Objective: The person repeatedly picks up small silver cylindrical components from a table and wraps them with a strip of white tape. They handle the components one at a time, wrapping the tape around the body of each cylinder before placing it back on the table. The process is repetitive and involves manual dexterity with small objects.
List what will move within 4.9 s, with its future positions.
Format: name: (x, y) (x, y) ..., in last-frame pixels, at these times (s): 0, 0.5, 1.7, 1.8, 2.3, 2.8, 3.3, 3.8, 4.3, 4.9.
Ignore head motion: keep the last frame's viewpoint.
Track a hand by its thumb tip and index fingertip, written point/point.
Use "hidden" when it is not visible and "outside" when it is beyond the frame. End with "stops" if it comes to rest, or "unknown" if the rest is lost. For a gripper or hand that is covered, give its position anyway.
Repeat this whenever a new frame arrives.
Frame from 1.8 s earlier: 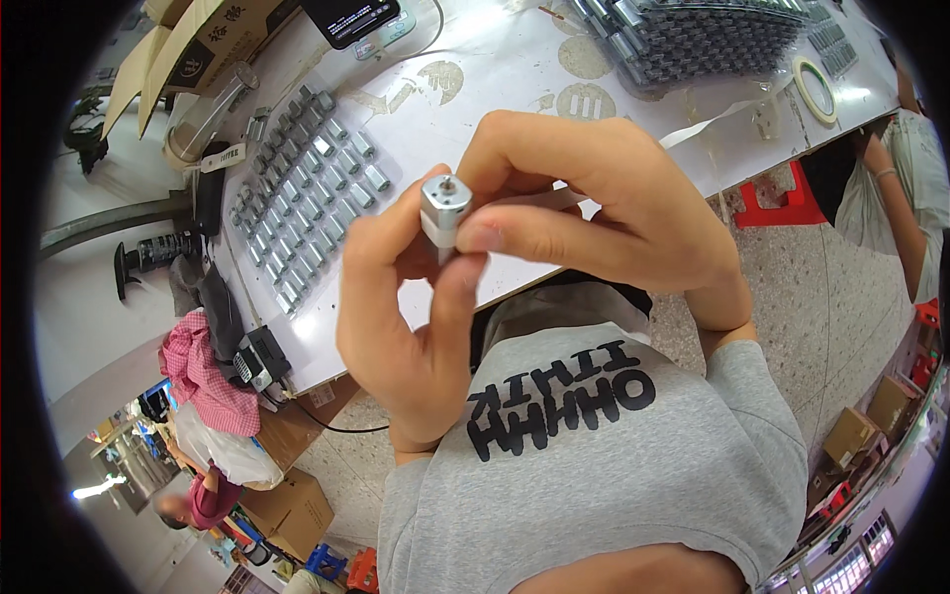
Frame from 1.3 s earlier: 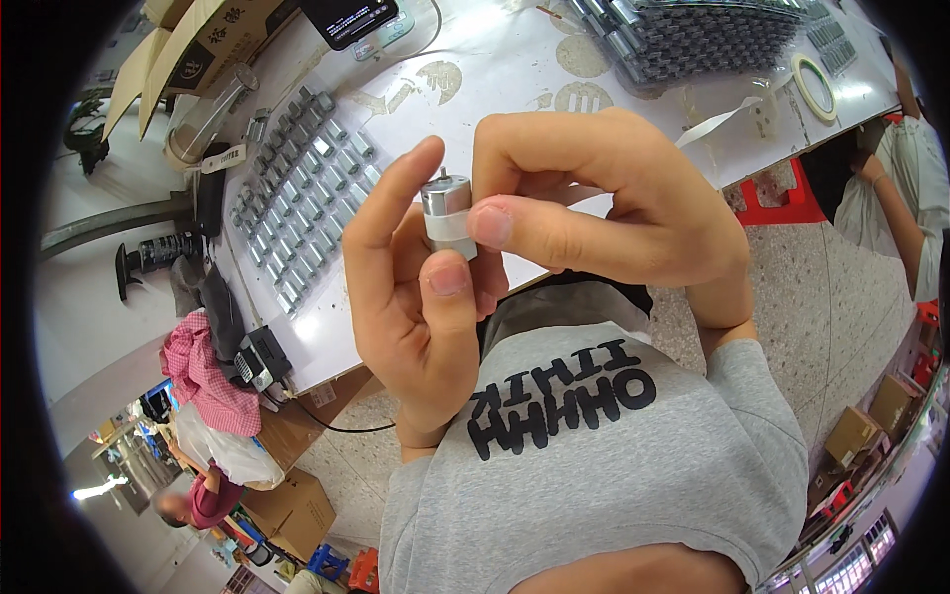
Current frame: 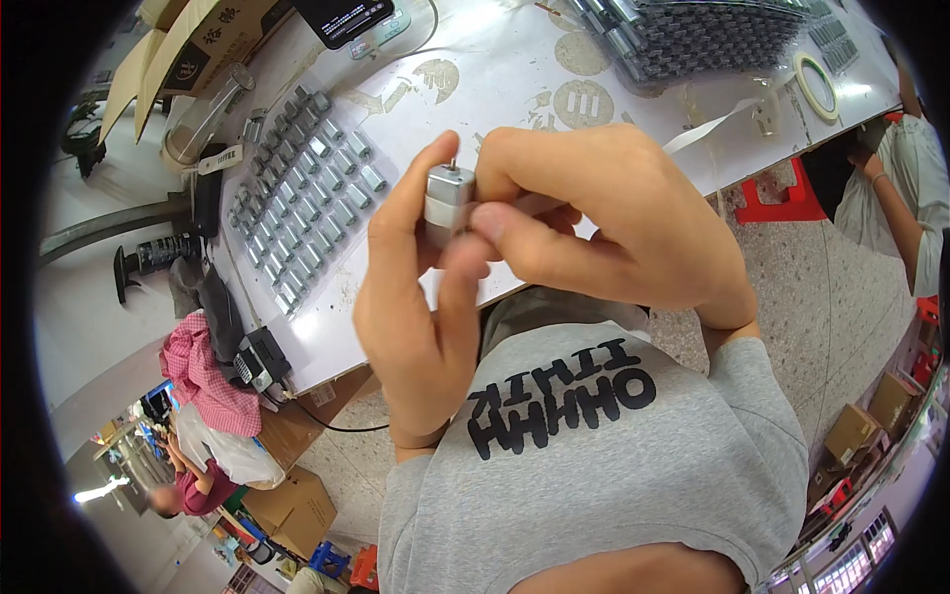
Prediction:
small silver motor: (448, 202) (458, 218) hidden hidden (272, 244) (235, 199) (250, 181) hidden hidden hidden
strip of white tape: (537, 203) (550, 219) hidden hidden (609, 131) (604, 122) (579, 102) (619, 113) (620, 97) (609, 112)
left hand: (471, 236)/(418, 139) (459, 274)/(420, 162) (394, 144)/(423, 150) (291, 183)/(320, 190) (283, 250)/(265, 222) (236, 203)/(227, 194) (254, 186)/(247, 180) (213, 165)/(211, 157) (304, 26)/outside (263, 171)/(255, 160)
right hand: (500, 225)/(517, 222) (503, 242)/(527, 236) (494, 203)/(471, 209) (517, 169)/(503, 169) (496, 156)/(488, 156) (479, 140)/(472, 141) (491, 139)/(483, 139) (491, 137)/(480, 139) (498, 129)/(475, 124) (494, 133)/(470, 95)

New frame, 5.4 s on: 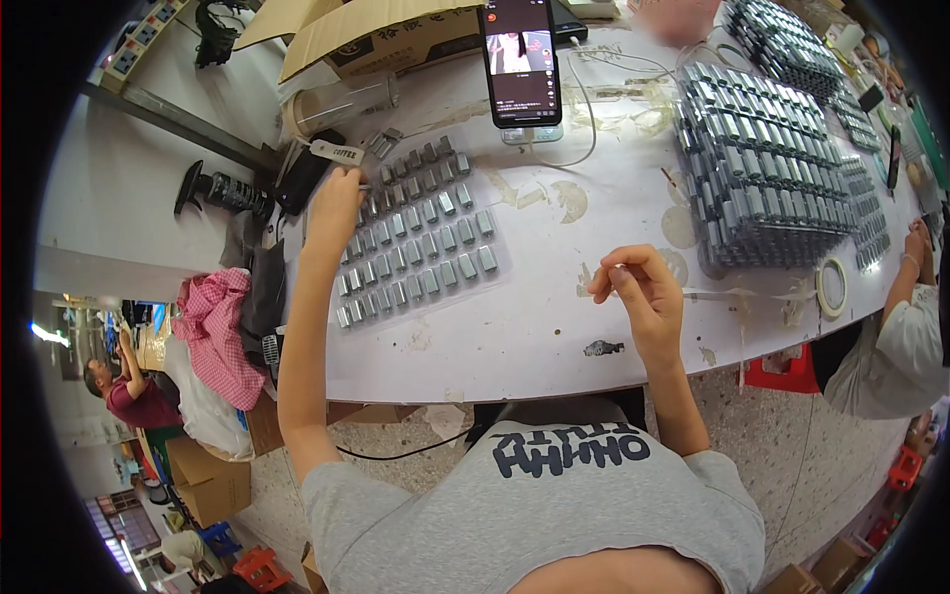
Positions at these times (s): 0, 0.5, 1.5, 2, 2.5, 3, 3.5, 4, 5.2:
small silver motor: (361, 187) (564, 287) (598, 350) (577, 333) (577, 339) (599, 343) (594, 348) (592, 354) (619, 353)
strip of white tape: (705, 293) (606, 343) (752, 340) (653, 355) (650, 345) (663, 347) (671, 346) (675, 351) (777, 351)
left hand: (360, 192)/(358, 181) (561, 310)/(568, 261) (585, 378)/(581, 326) (567, 353)/(558, 304) (561, 366)/(554, 306) (598, 359)/(599, 300) (606, 362)/(611, 315) (606, 377)/(600, 318) (606, 360)/(616, 302)
right hand: (615, 275)/(604, 261) (617, 346)/(608, 339) (598, 373)/(630, 373) (600, 365)/(604, 348) (601, 358)/(613, 345) (613, 366)/(623, 345) (631, 358)/(639, 358) (635, 361)/(646, 361) (649, 365)/(651, 361)

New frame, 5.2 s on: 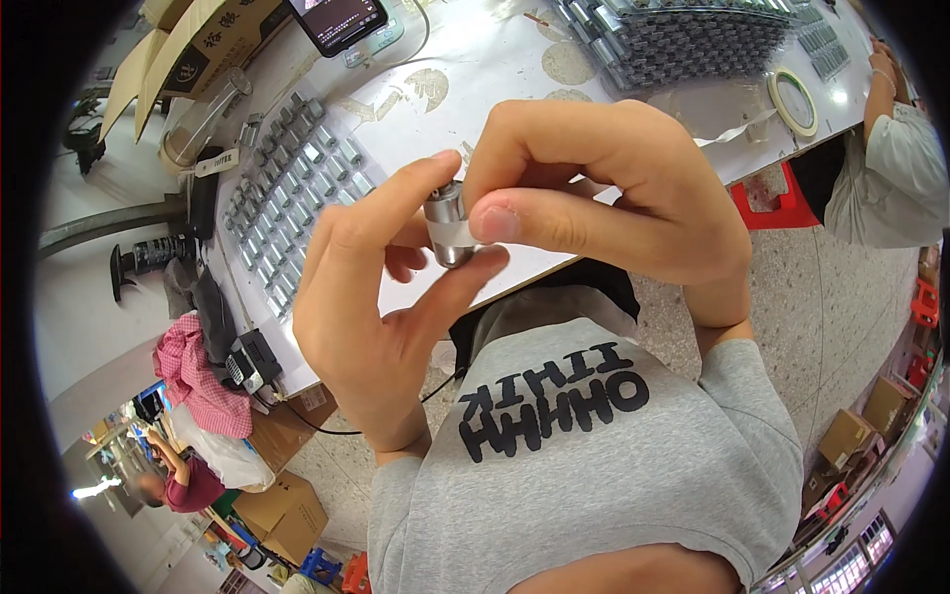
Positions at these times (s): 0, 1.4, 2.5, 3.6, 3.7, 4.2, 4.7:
small silver motor: (450, 224) (468, 244) (451, 231) (483, 203) (483, 204) (480, 201) (493, 194)
strip of white tape: (720, 137) (599, 191) (595, 181) (744, 128) (741, 128) (588, 173) (670, 136)
left hand: (461, 240)/(409, 158) (475, 269)/(441, 158) (532, 286)/(399, 172) (517, 235)/(446, 124) (509, 240)/(445, 135) (512, 242)/(443, 140) (494, 213)/(492, 168)
right hand: (492, 223)/(506, 217) (500, 240)/(511, 227) (502, 229)/(519, 228) (516, 212)/(520, 203) (518, 208)/(524, 204) (527, 199)/(539, 195) (537, 223)/(526, 208)

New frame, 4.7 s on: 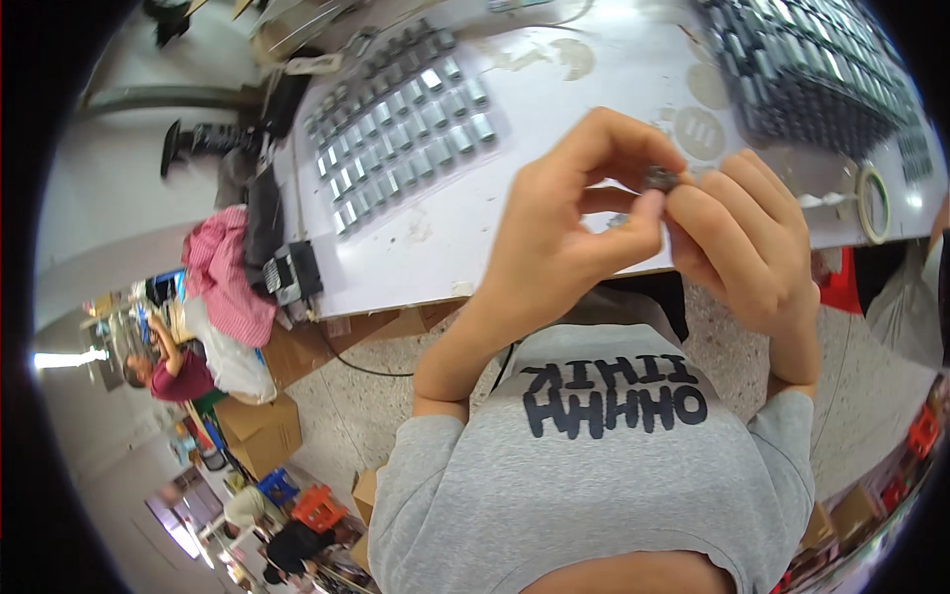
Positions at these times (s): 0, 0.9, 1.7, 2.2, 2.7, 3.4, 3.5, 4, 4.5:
small silver motor: (659, 183) (338, 96) hidden hidden hidden hidden hidden hidden hidden
small silver motor: hidden hidden hidden hidden (349, 81) (681, 239) (689, 247) (681, 272) (654, 248)
strip of white tape: (821, 199) (781, 197) (618, 145) (648, 159) (667, 178) (695, 262) (693, 273) (766, 295) (847, 249)
left hand: (654, 201)/(668, 159) (338, 104)/(335, 85) (353, 89)/(349, 77) (365, 74)/(362, 61) (353, 87)/(348, 72) (672, 275)/(661, 192) (675, 282)/(677, 192) (668, 294)/(689, 225) (660, 276)/(627, 201)
right hand: (683, 224)/(689, 208) (663, 165)/(652, 151) (630, 147)/(622, 131) (653, 162)/(642, 141) (675, 184)/(668, 161) (711, 279)/(714, 270) (710, 295)/(717, 284) (697, 302)/(723, 299) (689, 300)/(686, 276)

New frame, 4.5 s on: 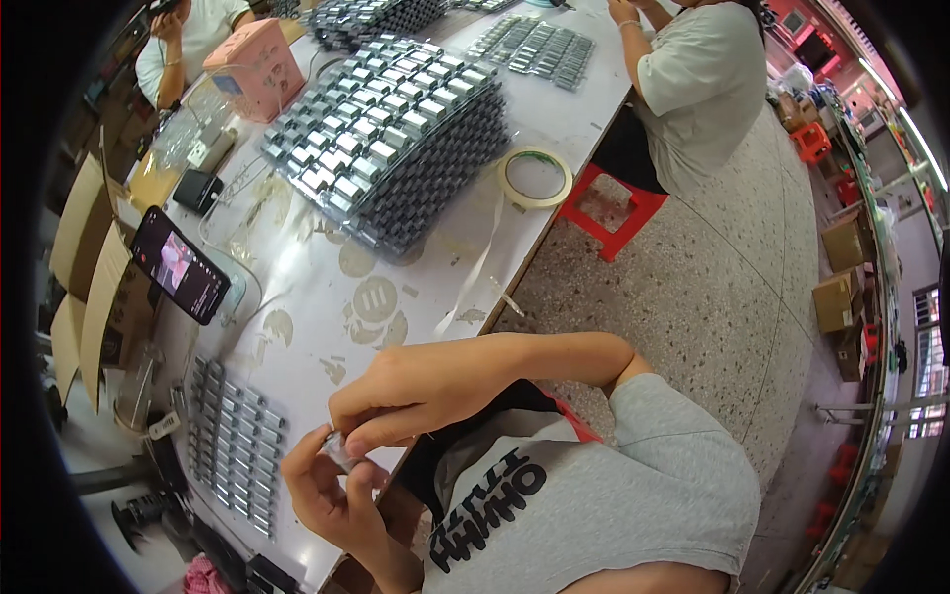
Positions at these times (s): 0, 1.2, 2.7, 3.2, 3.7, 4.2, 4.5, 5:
small silver motor: (338, 448) (350, 428) (332, 443) (397, 548) (382, 562) (367, 521) (364, 483) (349, 499)
roll of white tape: (534, 177) (534, 177) (526, 201) (480, 427) hidden hidden hidden hidden
strip of white tape: (472, 278) (377, 389) (359, 454) (463, 562) (407, 557) (390, 535) (381, 521) (367, 498)
left hand: (361, 455)/(318, 432) (381, 431)/(323, 402) (337, 482)/(298, 419) (426, 581)/(349, 518) outside/(346, 510) (356, 563)/(345, 475) (389, 497)/(342, 456) (367, 520)/(324, 464)
right hand: (364, 463)/(376, 440) (354, 425)/(369, 422) (383, 452)/(375, 439) (504, 580)/(474, 553) (425, 567)/(433, 555) (390, 532)/(400, 511) (370, 505)/(386, 486) (377, 497)/(387, 495)

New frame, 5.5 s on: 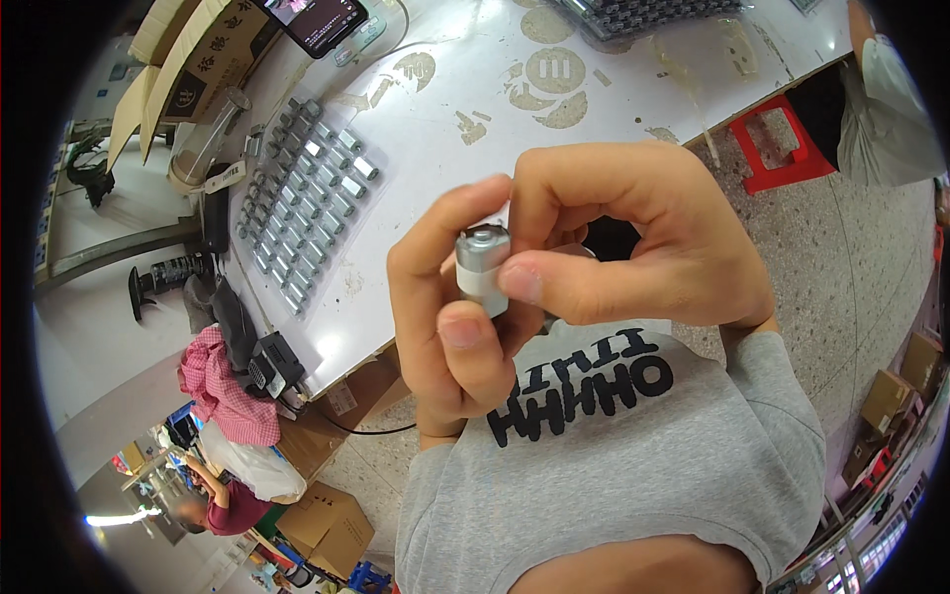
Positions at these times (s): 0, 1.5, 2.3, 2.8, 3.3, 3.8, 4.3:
small silver motor: (482, 269) (466, 200) (437, 235) (447, 226) (484, 258) (405, 204) (334, 197)
strip of white tape: hidden hidden (455, 234) hidden hidden hidden (596, 223)
left hand: (455, 298)/(446, 165) (484, 220)/(429, 185) (439, 243)/(427, 198) (441, 234)/(427, 189) (478, 279)/(490, 246) (395, 198)/(424, 181) (340, 209)/(339, 187)
right hand: (519, 292)/(553, 282) (505, 208)/(499, 196) (477, 235)/(486, 229) (488, 226)/(493, 217) (508, 285)/(506, 284) (543, 284)/(544, 278) (589, 347)/(580, 342)

